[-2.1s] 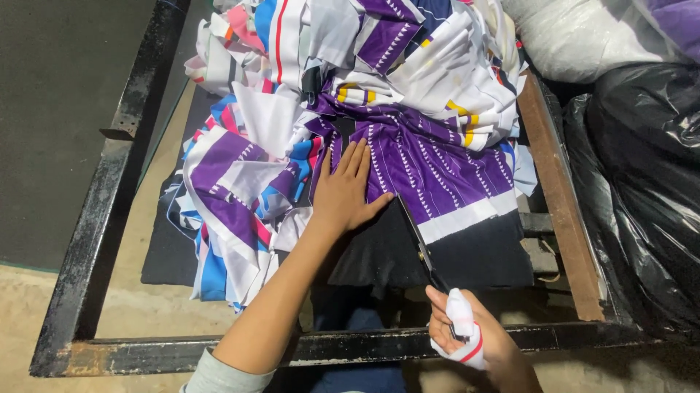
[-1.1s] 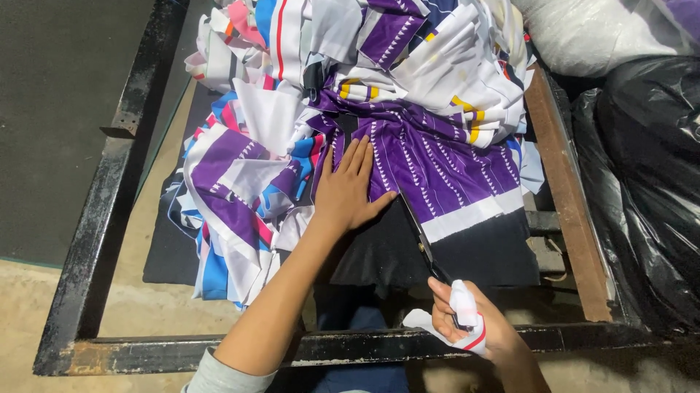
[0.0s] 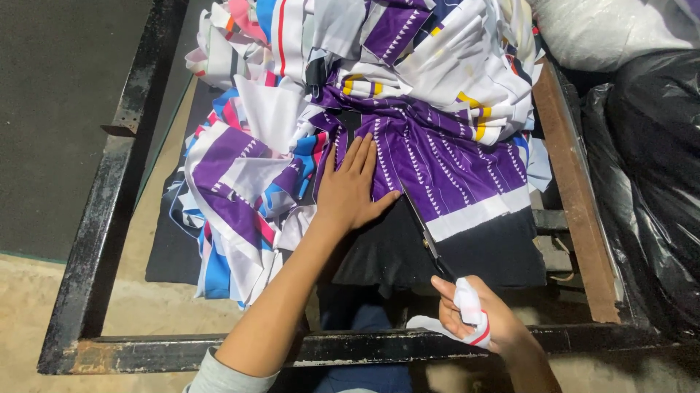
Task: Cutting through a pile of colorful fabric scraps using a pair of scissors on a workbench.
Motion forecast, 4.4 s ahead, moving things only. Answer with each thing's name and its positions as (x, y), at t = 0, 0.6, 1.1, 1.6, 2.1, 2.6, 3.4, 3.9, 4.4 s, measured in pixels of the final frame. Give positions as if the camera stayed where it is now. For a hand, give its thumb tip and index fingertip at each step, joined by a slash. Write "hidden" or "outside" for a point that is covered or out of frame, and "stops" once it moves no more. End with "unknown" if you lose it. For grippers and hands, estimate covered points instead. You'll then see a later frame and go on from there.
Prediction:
black scissors with cloth-wrapped handle: (434, 251) (432, 244) (428, 248) (425, 243) (423, 237) (421, 238) (419, 234) (420, 232) (420, 228)
left hand: (401, 192)/(374, 141) (401, 192)/(373, 141) (396, 180)/(374, 140) (393, 183)/(374, 141) (393, 185)/(373, 141) (393, 186)/(373, 142) (393, 186)/(373, 142) (393, 186)/(373, 142) (360, 176)/(372, 149)
right hand: (434, 279)/(453, 331) (433, 272)/(463, 310) (429, 271)/(450, 305) (424, 267)/(447, 299) (416, 262)/(440, 298) (415, 263)/(435, 304) (411, 259)/(440, 289) (411, 257)/(438, 286) (425, 257)/(444, 288)

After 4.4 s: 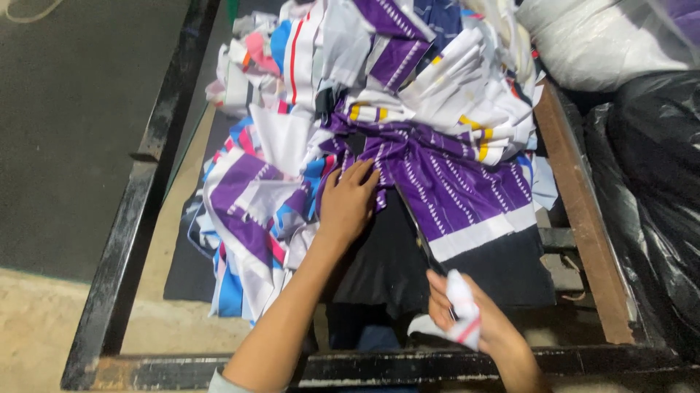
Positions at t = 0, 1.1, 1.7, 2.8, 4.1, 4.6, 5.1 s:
black scissors with cloth-wrapped handle: (424, 247) (518, 157) (476, 159) (483, 162) (441, 271) stops
purple fabric with white triangle stripes and white hem: (446, 188) (438, 173) (436, 175) (435, 178) (431, 189) stops
left hand: (366, 196)/(377, 171) (447, 237)/(451, 219) (398, 174)/(392, 166) (406, 213)/(380, 162) (392, 213)/(365, 158) stops
right hand: (430, 276)/(450, 306) (482, 184)/(476, 197) (450, 190)/(449, 205) (456, 191)/(448, 187) (450, 300)/(487, 340) (445, 302)/(482, 344) (445, 302)/(479, 336)

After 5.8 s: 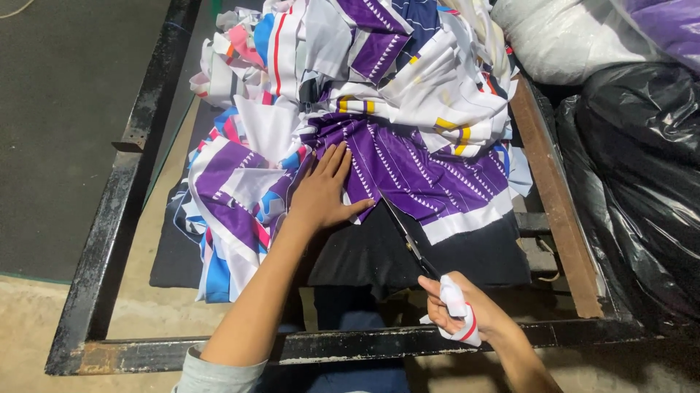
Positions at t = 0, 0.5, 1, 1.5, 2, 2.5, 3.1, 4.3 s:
black scissors with cloth-wrapped handle: (415, 250) (412, 245) (409, 241) (407, 239) (404, 235) (402, 229) (399, 222) (392, 211)
right hand: (419, 279)/(449, 328) (414, 275)/(441, 318) (414, 269)/(438, 297) (412, 265)/(435, 292) (408, 261)/(434, 286) (405, 255)/(428, 278) (402, 248)/(427, 271) (393, 238)/(416, 259)

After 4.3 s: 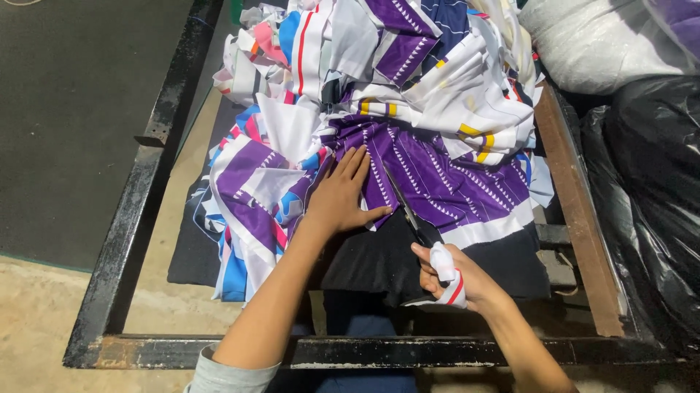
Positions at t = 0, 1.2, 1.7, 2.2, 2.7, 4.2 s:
black scissors with cloth-wrapped handle: (411, 218) (477, 163) (494, 166) (491, 168) (504, 167) (471, 166)
purple fabric with white triangle stripes and white hem: (430, 178) (433, 171) (438, 179) (432, 172) (435, 180) (445, 174)
left hand: (390, 214)/(367, 159) (413, 214)/(420, 180) (452, 243)/(449, 229) (369, 192)/(370, 167) (387, 196)/(386, 173) (418, 165)/(403, 142)
right hand: (412, 246)/(434, 269) (449, 186)/(452, 206) (462, 185)/(463, 207) (459, 181)/(453, 189) (469, 190)/(462, 212) (441, 187)/(443, 204)

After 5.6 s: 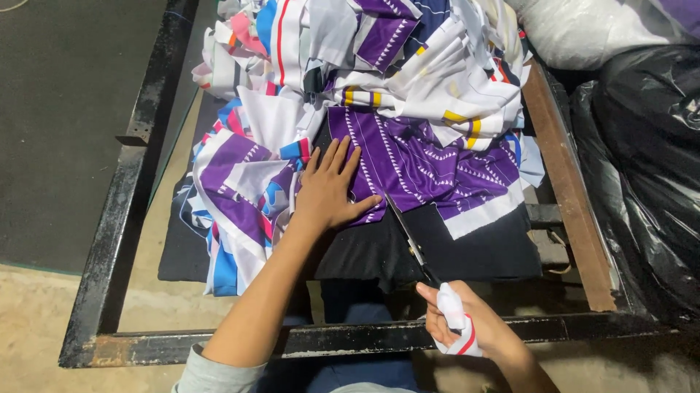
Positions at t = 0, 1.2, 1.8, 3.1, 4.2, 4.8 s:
black scissors with cloth-wrapped handle: (417, 254) (412, 248) (406, 237) (399, 218) (390, 203) (386, 193)
right hand: (418, 286)/(449, 344) (412, 276)/(439, 312) (402, 267)/(426, 308) (397, 243)/(415, 270) (385, 228)/(406, 250) (382, 214)/(400, 240)

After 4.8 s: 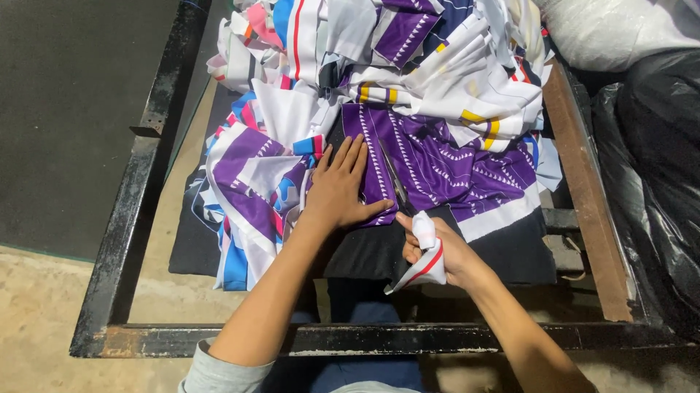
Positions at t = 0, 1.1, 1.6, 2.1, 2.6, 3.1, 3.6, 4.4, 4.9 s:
black scissors with cloth-wrapped handle: (400, 193) (394, 182) (422, 218) (424, 118) (491, 144) (475, 129) (436, 222) (414, 232) (413, 231)
purple fabric with white triangle stripes and white hem: (440, 166) (439, 167) (445, 171) (469, 168) (462, 164) (463, 174) (463, 180) (457, 182) (457, 181)
left hand: (393, 208)/(365, 147) (391, 208)/(365, 148) (365, 176)/(360, 155) (363, 176)/(363, 145) (402, 185)/(392, 173) (388, 192)/(394, 155) (387, 191)/(384, 156) (385, 192)/(378, 160) (384, 193)/(377, 161)
right hand: (396, 215)/(413, 242) (384, 202)/(403, 223) (424, 249)/(441, 295) (402, 145)/(407, 160) (456, 173)/(450, 190) (442, 157)/(442, 167) (449, 257)/(467, 303) (409, 260)/(432, 295) (409, 258)/(434, 288)

